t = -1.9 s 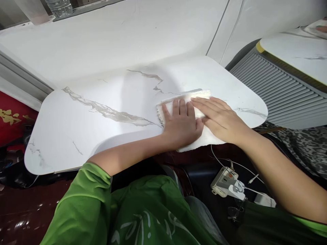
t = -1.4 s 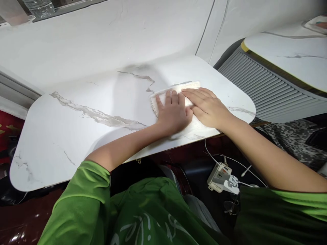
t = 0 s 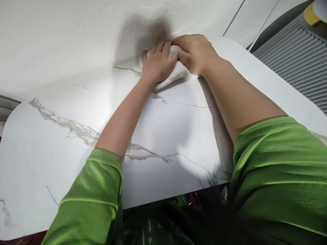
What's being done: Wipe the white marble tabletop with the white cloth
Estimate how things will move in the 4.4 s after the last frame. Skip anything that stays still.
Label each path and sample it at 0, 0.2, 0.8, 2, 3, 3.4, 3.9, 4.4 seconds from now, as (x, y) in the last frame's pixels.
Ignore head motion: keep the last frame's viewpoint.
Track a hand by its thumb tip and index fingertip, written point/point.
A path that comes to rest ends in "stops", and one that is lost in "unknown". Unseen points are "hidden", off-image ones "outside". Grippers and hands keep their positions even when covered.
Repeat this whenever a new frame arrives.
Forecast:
white cloth: (168, 66) (167, 66) (175, 93) (281, 141) (257, 101) (244, 85) (232, 74) (228, 66)
left hand: (173, 54)/(176, 44) (172, 54)/(170, 45) (180, 87)/(178, 74) (309, 142)/(278, 112) (276, 97)/(265, 80) (256, 82)/(255, 66) (243, 68)/(250, 53) (239, 61)/(240, 52)
right hand: (177, 55)/(167, 51) (178, 55)/(168, 54) (185, 89)/(175, 72) (301, 136)/(286, 110) (276, 94)/(253, 75) (261, 77)/(242, 61) (248, 66)/(233, 52) (241, 62)/(227, 48)

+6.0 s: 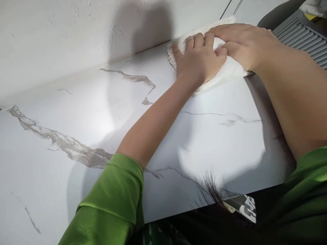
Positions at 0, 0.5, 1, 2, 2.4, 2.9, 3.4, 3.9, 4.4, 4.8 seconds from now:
white cloth: (209, 56) (204, 51) (204, 48) (191, 74) (184, 89) (181, 121) (180, 156) (181, 155) (152, 87) (146, 73)
left hand: (215, 46)/(210, 39) (210, 41)/(206, 34) (204, 40)/(203, 32) (196, 70)/(193, 55) (194, 86)/(186, 68) (193, 121)/(182, 99) (195, 163)/(182, 130) (189, 156)/(182, 129) (151, 81)/(151, 69) (144, 61)/(147, 55)

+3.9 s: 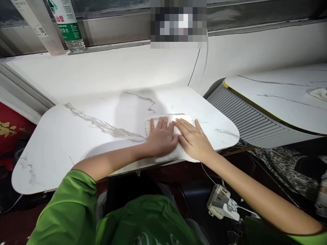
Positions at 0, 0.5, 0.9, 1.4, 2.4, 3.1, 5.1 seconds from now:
white cloth: (172, 138) (156, 104) (152, 97) (151, 100) (136, 146) (129, 102) (129, 105)
left hand: (175, 134)/(172, 123) (156, 100)/(156, 95) (152, 91)/(153, 89) (151, 95)/(151, 91) (136, 141)/(137, 128) (126, 99)/(128, 94) unknown
right hand: (179, 133)/(171, 123) (159, 100)/(154, 95) (156, 90)/(150, 89) (155, 95)/(150, 91) (138, 141)/(139, 126) (130, 98)/(127, 95) (129, 102)/(127, 97)

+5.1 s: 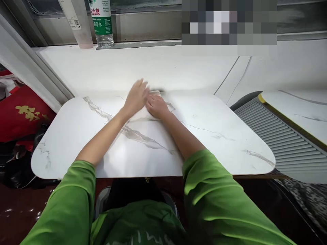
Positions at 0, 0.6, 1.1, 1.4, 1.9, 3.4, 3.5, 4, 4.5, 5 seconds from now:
white cloth: (146, 105) (139, 148) (133, 120) (132, 107) (131, 103) (112, 117) (113, 111) (113, 103) (108, 121) (74, 158)
right hand: (147, 103)/(145, 96) (142, 144)/(142, 129) (134, 117)/(132, 108) (131, 103)/(130, 96) (131, 99)/(130, 94) (112, 113)/(112, 106) (112, 108)/(112, 102) (113, 100)/(113, 96) (107, 119)/(110, 110) (70, 158)/(77, 141)

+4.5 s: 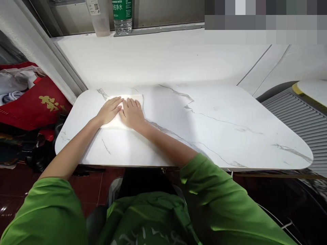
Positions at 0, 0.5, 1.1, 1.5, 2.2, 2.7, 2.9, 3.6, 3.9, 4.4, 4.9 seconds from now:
white cloth: (122, 112) (92, 146) (89, 120) (98, 102) (104, 102) (128, 140) (135, 143) (143, 99) (144, 94) (147, 103) (173, 141)
left hand: (120, 106)/(124, 100) (90, 141)/(95, 129) (88, 114)/(92, 108) (96, 97)/(99, 92) (100, 97)/(105, 92) (124, 134)/(126, 121) (133, 138)/(133, 125) (141, 95)/(142, 89) (141, 89)/(143, 84) (144, 98)/(145, 91) (174, 133)/(172, 121)
right hand: (122, 109)/(124, 101) (89, 146)/(94, 130) (87, 118)/(90, 108) (96, 98)/(97, 94) (104, 98)/(104, 93) (128, 137)/(126, 124) (136, 139)/(132, 126) (146, 93)/(140, 90) (147, 87)/(141, 86) (151, 99)/(146, 93) (179, 136)/(172, 124)

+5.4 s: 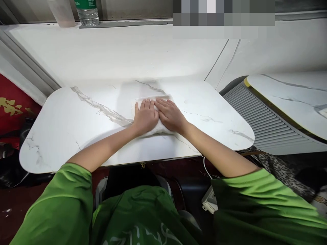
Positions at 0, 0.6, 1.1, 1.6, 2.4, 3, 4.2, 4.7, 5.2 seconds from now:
white cloth: (154, 116) (149, 91) (149, 95) (179, 130) (180, 101) (172, 88) (159, 133) (155, 121) (148, 95)
left hand: (154, 110)/(152, 101) (147, 84)/(147, 79) (149, 90)/(147, 83) (183, 125)/(177, 113) (180, 96)/(179, 88) (172, 80)/(172, 76) (160, 128)/(160, 116) (154, 115)/(154, 106) (147, 90)/(148, 84)
right hand: (158, 110)/(151, 102) (151, 85)/(145, 80) (153, 90)/(148, 85) (185, 127)/(176, 115) (184, 98)/(177, 91) (176, 81)/(170, 79) (164, 129)/(158, 115) (158, 114)/(154, 104) (151, 90)/(147, 84)

